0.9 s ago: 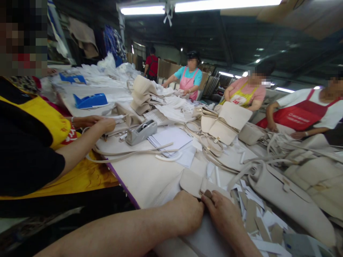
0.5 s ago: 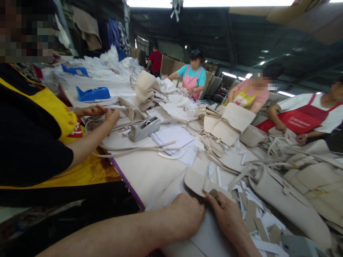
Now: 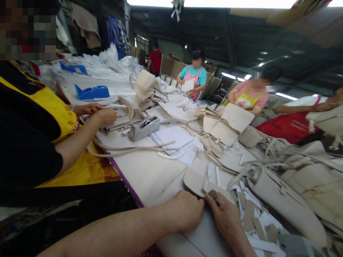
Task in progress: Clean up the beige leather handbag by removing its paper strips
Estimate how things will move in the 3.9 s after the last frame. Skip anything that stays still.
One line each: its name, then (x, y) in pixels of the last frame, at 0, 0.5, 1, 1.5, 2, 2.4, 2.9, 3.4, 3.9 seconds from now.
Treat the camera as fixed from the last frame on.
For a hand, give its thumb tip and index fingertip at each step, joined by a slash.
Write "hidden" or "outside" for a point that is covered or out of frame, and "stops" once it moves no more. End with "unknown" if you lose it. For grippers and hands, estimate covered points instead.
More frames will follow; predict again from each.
beige leather handbag with gold buckle: (199, 212) (201, 213) (199, 214) (199, 215) (199, 216) (196, 216) (195, 215) (195, 202) (200, 198)
left hand: (198, 214)/(202, 205) (199, 221)/(206, 210) (198, 219)/(204, 207) (199, 221)/(203, 213) (200, 221)/(204, 213) (195, 227)/(199, 220) (191, 235)/(195, 227) (169, 187)/(169, 177) (177, 180)/(180, 185)
right hand: (208, 194)/(207, 203) (209, 195)/(207, 201) (207, 196)/(206, 206) (206, 197)/(205, 206) (208, 198)/(207, 207) (204, 208)/(199, 205) (207, 215)/(198, 201) (214, 216)/(200, 204) (233, 199)/(228, 197)

